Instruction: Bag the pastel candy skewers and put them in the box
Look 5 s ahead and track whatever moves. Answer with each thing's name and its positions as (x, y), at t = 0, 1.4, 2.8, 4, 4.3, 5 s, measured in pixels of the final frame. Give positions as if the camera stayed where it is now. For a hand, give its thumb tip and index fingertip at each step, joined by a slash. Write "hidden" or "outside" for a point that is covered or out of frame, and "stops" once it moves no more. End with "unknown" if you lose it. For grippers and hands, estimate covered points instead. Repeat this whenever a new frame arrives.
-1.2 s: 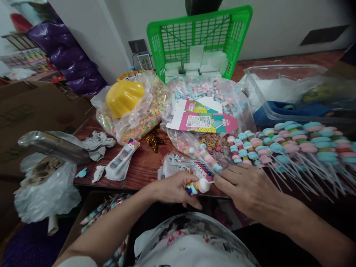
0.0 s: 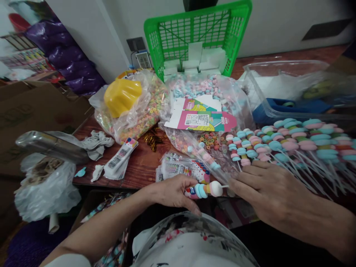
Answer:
pastel candy skewer with pale pink end: (198, 191) (180, 185) (167, 202) (141, 187) (130, 192) (169, 191)
clear printed candy bag: (190, 192) (180, 185) (167, 202) (141, 187) (130, 192) (169, 191)
left hand: (202, 221)/(193, 200) (182, 166)/(187, 157) (176, 176)/(180, 189) (147, 176)/(149, 183) (136, 172)/(138, 177) (181, 172)/(183, 175)
right hand: (249, 188)/(228, 189) (189, 173)/(189, 177) (188, 179)/(173, 177) (163, 150)/(164, 153) (168, 145)/(168, 146) (187, 177)/(191, 179)

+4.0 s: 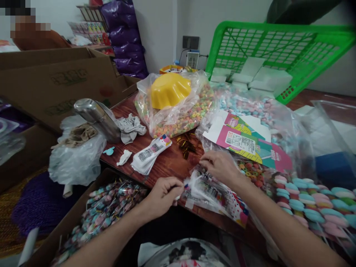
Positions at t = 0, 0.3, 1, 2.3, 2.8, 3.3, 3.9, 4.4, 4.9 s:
pastel candy skewer with pale pink end: (176, 198) (164, 199) (222, 226) (229, 222) (232, 226) (230, 226) (230, 243) outside (283, 186)
clear printed candy bag: (176, 198) (164, 199) (222, 226) (229, 222) (232, 226) (230, 226) (230, 243) outside (283, 188)
gold twist tie: hidden hidden (243, 207) (240, 216) hidden hidden (253, 227) (267, 219) (286, 209)
left hand: (185, 188)/(184, 196) (175, 178)/(173, 184) (244, 209)/(238, 212) (245, 207)/(242, 211) (248, 208)/(247, 212) (248, 210)/(241, 215) (263, 246)/(251, 246) outside (288, 226)/(292, 223)
right hand: (201, 162)/(199, 164) (203, 156)/(201, 157) (245, 216)/(253, 223) (246, 225)/(240, 226) (259, 225)/(250, 209) (250, 220)/(257, 203) (265, 242)/(258, 249) outside (297, 212)/(300, 227)

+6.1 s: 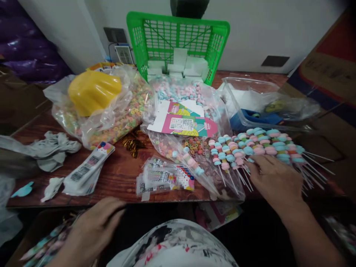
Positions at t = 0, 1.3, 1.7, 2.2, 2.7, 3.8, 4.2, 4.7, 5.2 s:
pastel candy skewer with pink end: hidden (230, 171) (226, 170) (222, 169) hidden (184, 186) (184, 194) (180, 198) (166, 192)
clear printed candy bag: hidden hidden (170, 176) (173, 176) (173, 176) (178, 188) (180, 196) (180, 199) (165, 193)
right hand: (247, 159)/(249, 158) (263, 177)/(255, 178) unknown

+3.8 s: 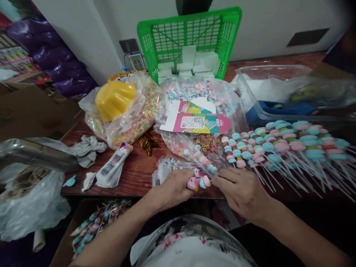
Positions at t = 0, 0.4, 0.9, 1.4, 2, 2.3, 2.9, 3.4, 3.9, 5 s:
pastel candy skewer with pink end: (195, 182) (195, 190) (191, 194) (177, 187) (174, 196) (163, 201) hidden hidden (141, 199) (145, 189)
clear printed candy bag: (189, 184) (191, 192) (191, 195) (176, 188) (172, 196) (161, 201) hidden hidden (136, 198) (140, 189)
left hand: (197, 188)/(195, 187) (200, 210)/(196, 198) (207, 213)/(204, 193) (179, 175)/(182, 178) (174, 181)/(179, 186) (171, 179)/(171, 188) (161, 191)/(164, 197) (152, 189)/(153, 197) (144, 179)/(147, 188) (145, 167)/(147, 172)
right hand: (222, 182)/(212, 186) (216, 179)/(216, 185) (203, 189)/(199, 194) (192, 176)/(184, 168) (179, 175)/(172, 177) (183, 171)/(176, 172) (170, 183)/(172, 191) (160, 180)/(162, 185) (161, 143)/(163, 144) (167, 149)/(165, 148)

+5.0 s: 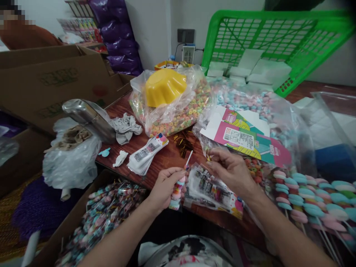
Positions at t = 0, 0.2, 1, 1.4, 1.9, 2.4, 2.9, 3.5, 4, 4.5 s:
pastel candy skewer with pink end: (177, 193) (180, 190) (172, 192) (185, 197) (198, 197) (213, 218) (209, 251) (238, 174) (208, 228) hidden
clear printed candy bag: (177, 193) (180, 190) (172, 192) (185, 197) (198, 197) (213, 218) (209, 251) (238, 174) (208, 228) hidden
gold twist tie: hidden hidden hidden (187, 173) (211, 184) (230, 202) (247, 191) (271, 176) hidden hidden
left hand: (187, 171)/(186, 176) (190, 170)/(189, 173) (181, 173)/(179, 177) (196, 175)/(197, 178) (209, 182)/(207, 188) (241, 214)/(228, 218) outside (250, 193)/(252, 189) (214, 215)/(214, 190) (137, 207)/(139, 207)
right hand: (211, 159)/(206, 155) (207, 152)/(203, 154) (199, 152)/(199, 145) (202, 175)/(192, 177) (214, 185)/(216, 182) (234, 210)/(236, 216) outside (273, 180)/(269, 186) (207, 208)/(210, 215) (289, 219)/(278, 218)

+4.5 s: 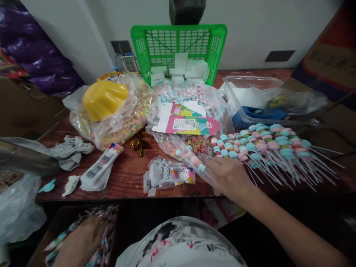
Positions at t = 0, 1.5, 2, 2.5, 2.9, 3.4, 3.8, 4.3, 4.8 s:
pastel candy skewer with blue end: hidden (224, 167) (224, 166) (233, 162) (195, 159) (185, 164) (184, 171) (181, 172) (187, 176)
clear printed candy bag: hidden (176, 170) (177, 171) (178, 173) (175, 171) (172, 169) (171, 175) (171, 175) (179, 179)
left hand: (104, 225)/(109, 224) (172, 175)/(178, 176) (170, 172)/(175, 173) (172, 171)/(174, 172) (171, 171)/(173, 173) (173, 173)/(175, 175) (173, 174)/(176, 176) (176, 179)/(178, 167) (197, 194)/(194, 182)
right hand: (214, 169)/(211, 172) (242, 165)/(236, 170) (244, 164)/(237, 168) (259, 168)/(255, 163) (225, 161)/(218, 161) (216, 165)/(210, 169) (216, 164)/(209, 167) (212, 170)/(204, 170) (223, 174)/(211, 172)

